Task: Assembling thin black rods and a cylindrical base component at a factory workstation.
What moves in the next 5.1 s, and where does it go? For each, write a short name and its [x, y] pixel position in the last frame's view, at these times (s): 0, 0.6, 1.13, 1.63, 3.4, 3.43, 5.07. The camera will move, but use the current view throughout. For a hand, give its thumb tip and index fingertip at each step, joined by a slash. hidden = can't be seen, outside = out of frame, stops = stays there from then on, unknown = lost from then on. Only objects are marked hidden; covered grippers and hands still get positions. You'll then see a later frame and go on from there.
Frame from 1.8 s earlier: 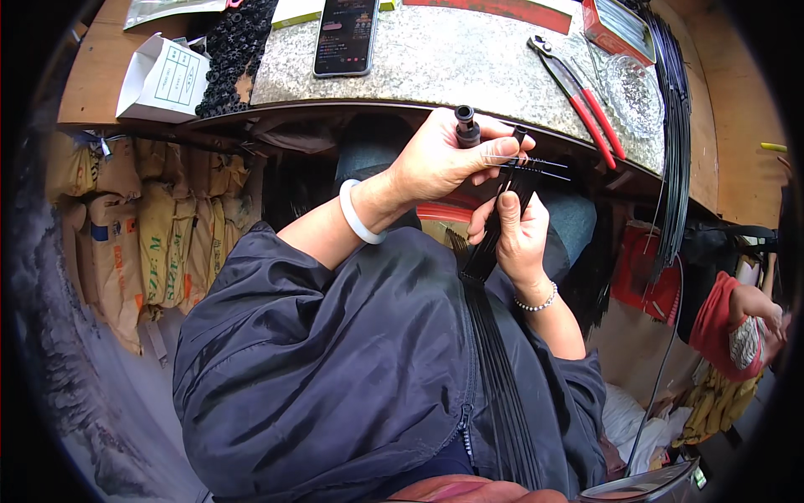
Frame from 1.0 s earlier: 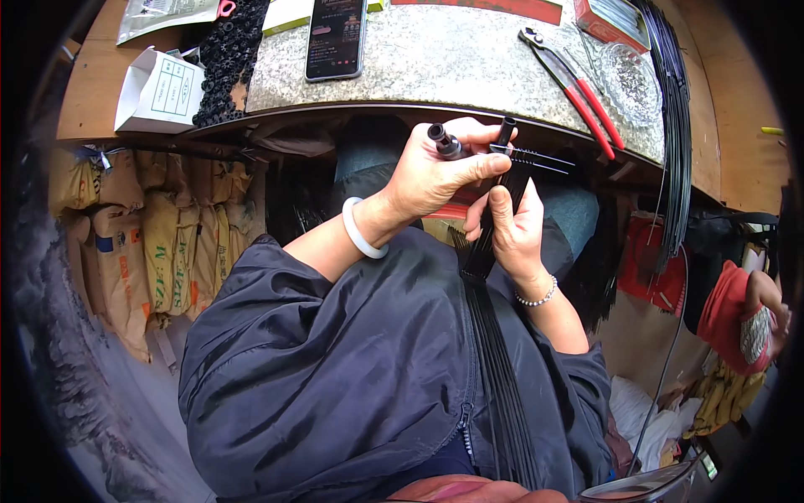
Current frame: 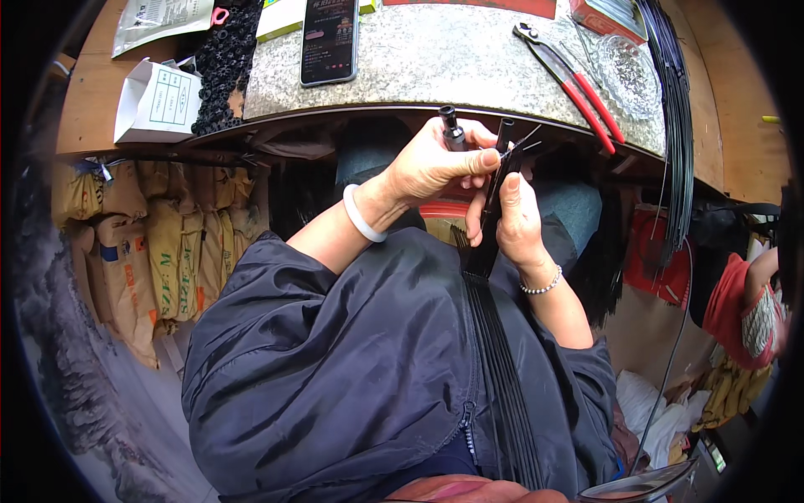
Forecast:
black cylindrical plastic hub: [452, 130] [453, 125] [440, 154] [423, 77] [506, 97] [506, 97] [523, 112]
left hand: [495, 158]/[498, 148] [490, 152]/[493, 145] [484, 152]/[482, 138] [456, 84]/[458, 64] [509, 118]/[521, 124] [510, 118]/[520, 124] [506, 200]/[532, 124]
right hand: [521, 173]/[474, 185] [524, 163]/[463, 190] [521, 165]/[482, 207] [518, 169]/[480, 207] unknown

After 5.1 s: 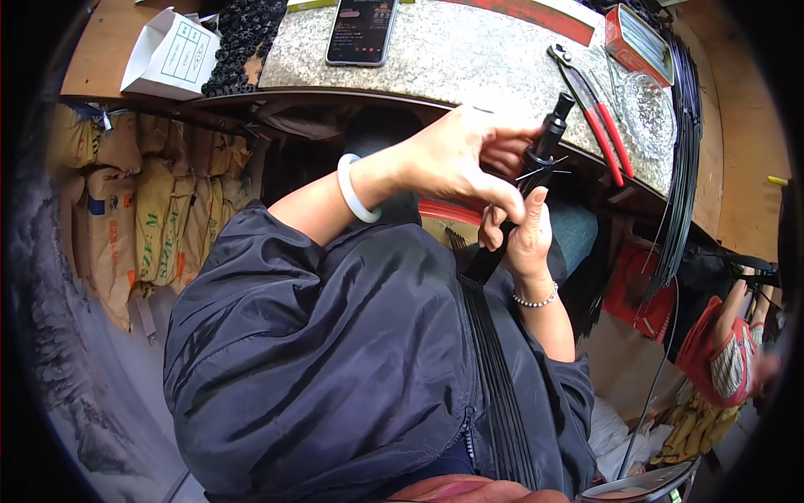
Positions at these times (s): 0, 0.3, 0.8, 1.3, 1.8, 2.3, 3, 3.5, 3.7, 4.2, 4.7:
black cylindrical plastic hub: [550, 132] [552, 132] [536, 117] [533, 123] [534, 123] [534, 122] [547, 134] [579, 152] [580, 91] [567, 106] [556, 88]
bundle of thin black rods: [474, 284] [470, 284] [476, 284] [478, 284] [477, 285] [479, 284] [477, 280] [508, 242] [517, 220] [542, 144] [502, 134]
thin silver binding wire: [541, 169] [538, 165] [526, 162] [525, 165] [525, 165] [521, 165] [532, 169] [573, 185] [569, 133] [560, 138] [552, 143]
left hand: [519, 214]/[554, 144] [532, 184]/[546, 142] [538, 142]/[546, 143] [529, 144]/[544, 146] [531, 147]/[543, 145] [528, 155]/[548, 135] [531, 197]/[553, 162] [537, 173]/[559, 176] [529, 107]/[563, 132] [532, 147]/[546, 90] [531, 134]/[538, 115]
right hand: [543, 191]/[498, 216] [548, 190]/[500, 215] [538, 187]/[489, 219] [536, 188]/[487, 222] [533, 187]/[482, 185] [535, 185]/[485, 213] [544, 195]/[495, 219] [564, 212]/[500, 211] [565, 162]/[498, 177] [556, 155]/[506, 155] [528, 159]/[524, 147]

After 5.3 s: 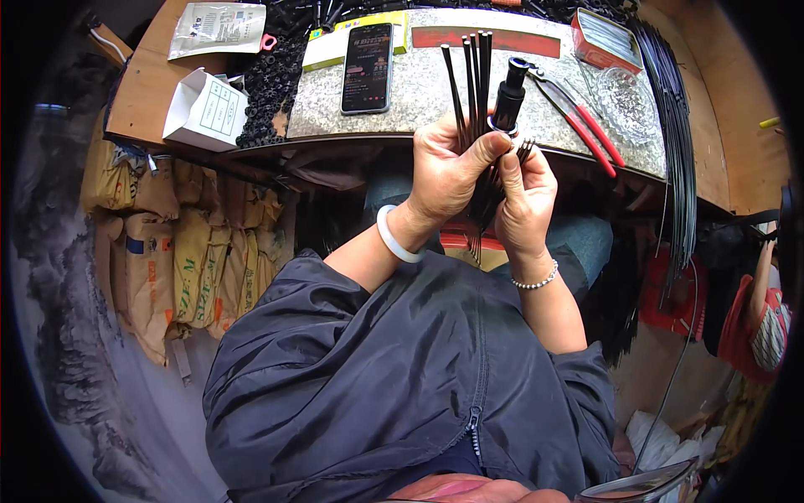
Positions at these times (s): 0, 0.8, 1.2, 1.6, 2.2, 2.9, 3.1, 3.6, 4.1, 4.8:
black cylindrical plastic hub: [509, 98] [508, 98] [506, 98] [506, 103] [495, 102] [491, 100] [485, 100] [488, 101] [481, 103] [459, 71]
bundle of thin black rods: [482, 148] [478, 148] [474, 144] [475, 148] [467, 142] [466, 143] [465, 144] [464, 145] [464, 141] [453, 117]
thin silver binding wire: [513, 138] [511, 139] [510, 139] [508, 140] [504, 143] [493, 136] [489, 135] [488, 134] [484, 137] [467, 112]
left hand: [498, 140]/[503, 119] [506, 142]/[505, 114] [509, 145]/[500, 117] [509, 156]/[503, 99] [496, 143]/[489, 116] [488, 141]/[484, 111] [488, 142]/[484, 113] [486, 143]/[488, 114] [482, 147]/[487, 117] [439, 116]/[484, 79]
right hand: [506, 154]/[497, 148] [499, 149]/[493, 148] [544, 126]/[545, 82] [498, 115]/[495, 94] [476, 180]/[493, 154] [487, 158]/[483, 151] [487, 154]/[483, 149] [487, 156]/[485, 145] [491, 153]/[486, 142] [448, 184]/[459, 165]

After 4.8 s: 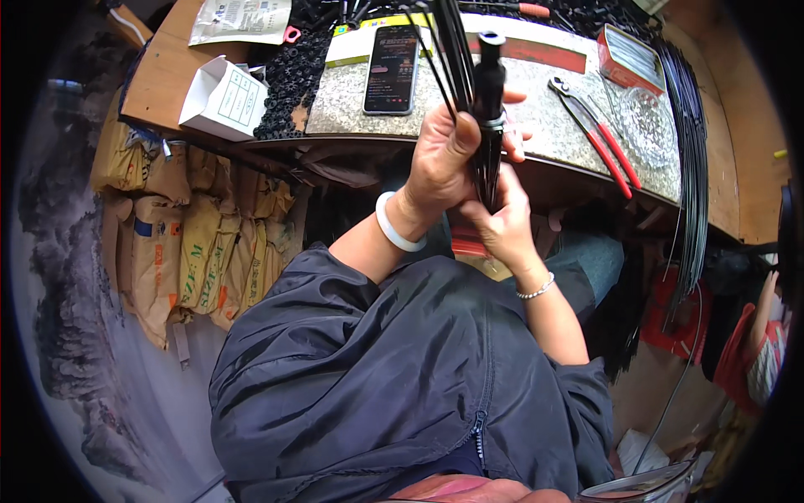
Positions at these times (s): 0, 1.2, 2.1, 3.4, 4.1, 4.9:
black cylindrical plastic hub: [489, 83] [495, 113] [469, 103] [488, 113] [444, 78] [471, 75]
bundle of thin black rods: [477, 128] [479, 138] [463, 135] [467, 131] [436, 116] [457, 113]
red-handled pincers: [595, 132] [595, 132] [595, 132] [595, 132] [600, 128] [568, 178]
thin silver binding wire: [494, 126] [510, 155] [497, 147] [502, 154] [466, 116] [489, 113]
left hand: [467, 129]/[512, 92] [540, 161]/[549, 139] [522, 140]/[536, 126] [520, 148]/[535, 134] [497, 114]/[517, 99] [497, 116]/[516, 98]
right hand: [466, 194]/[478, 175] [524, 174]/[534, 172] [580, 420]/[611, 448] [523, 167]/[518, 177] [601, 167]/[610, 159] [584, 227]/[603, 202]

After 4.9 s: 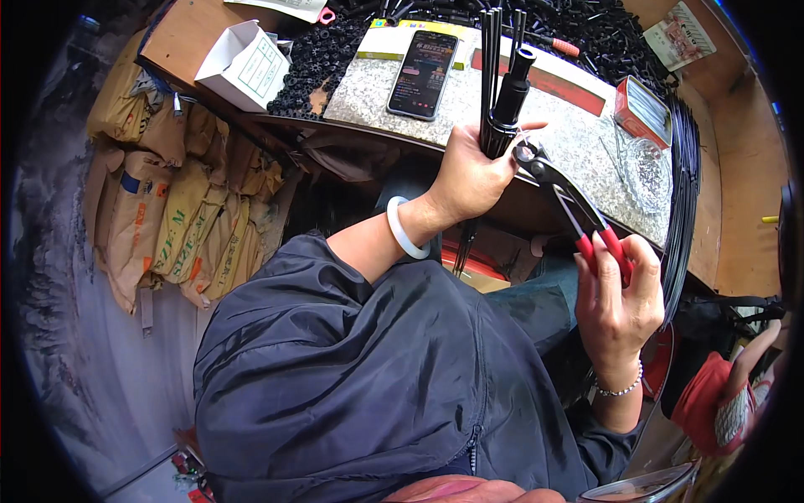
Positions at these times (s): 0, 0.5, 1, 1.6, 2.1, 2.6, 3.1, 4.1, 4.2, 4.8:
black cylindrical plastic hub: [509, 99] [507, 120] [514, 132] [524, 135] [537, 126] [559, 171] [525, 137] [547, 151] [538, 145] [518, 121]
bundle of thin black rods: [487, 132] [483, 139] [488, 143] [494, 150] [508, 145] [527, 180] [500, 154] [521, 157] [515, 155] [493, 142]
red-handled pincers: [578, 211] [545, 234] [540, 259] [561, 231] [632, 198] [602, 180] [619, 221] [556, 259] [561, 262] [617, 208]
thin silver binding wire: [519, 138] [512, 166] [517, 177] [524, 175] [528, 162] [525, 167] [521, 172] [538, 193] [532, 185] [515, 155]
left hand: [524, 143]/[544, 130] [535, 165]/[547, 160] [536, 178]/[550, 171] [532, 178]/[554, 165] [557, 171]/[564, 168] [563, 214]/[580, 205] [557, 178]/[563, 170] [561, 206]/[588, 200] [561, 195]/[585, 190] [541, 156]/[560, 144]
right hand: [584, 257]/[605, 238] [545, 288]/[563, 237] [529, 340]/[520, 300] [570, 273]/[557, 274] [571, 238]/[580, 230] [538, 212]/[551, 196] [590, 265]/[581, 259] [550, 305]/[546, 303] [546, 310]/[545, 304] [578, 242]/[592, 229]

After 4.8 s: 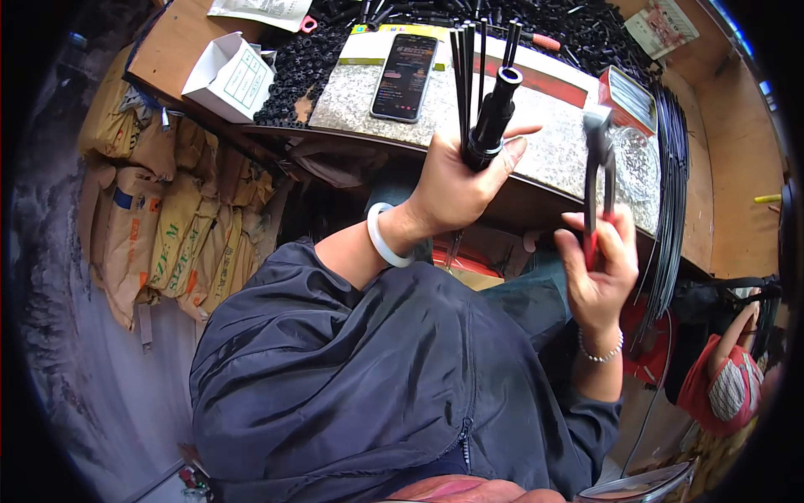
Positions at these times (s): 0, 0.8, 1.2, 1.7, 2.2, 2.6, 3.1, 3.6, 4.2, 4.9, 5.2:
black cylindrical plastic hub: [494, 116] [512, 128] [516, 144] [504, 137] [508, 140] [483, 125] [509, 134] [522, 142] [543, 180] [508, 153] [507, 151]
bundle of thin black rods: [470, 138] [481, 149] [485, 152] [479, 152] [482, 157] [468, 149] [489, 146] [497, 153] [517, 183] [487, 168] [485, 167]
red-handled pincers: [599, 195] [563, 230] [542, 272] [538, 242] [541, 234] [573, 205] [619, 143] [664, 169] [626, 216] [509, 304] [501, 300]
thin silver binding wire: [492, 150] [512, 165] [510, 187] [505, 174] [507, 177] [511, 175] [516, 173] [521, 170] [519, 177] [517, 185] [516, 183]
left hand: [519, 149]/[538, 135] [527, 165]/[543, 152] [536, 177]/[555, 162] [534, 170]/[549, 148] [530, 174]/[546, 156] [518, 158]/[530, 141] [540, 166]/[557, 147] [545, 170]/[563, 152] [558, 202]/[573, 180] [545, 199]/[552, 159] [547, 207]/[553, 162]
right hand: [563, 232]/[575, 217] [567, 287]/[583, 283] [537, 327]/[527, 307] [525, 295]/[544, 244] [553, 275]/[537, 245] [563, 226]/[566, 237] [633, 165]/[641, 164] [626, 163]/[618, 169] [575, 184]/[569, 180] [518, 200]/[533, 190] [513, 198]/[530, 189]

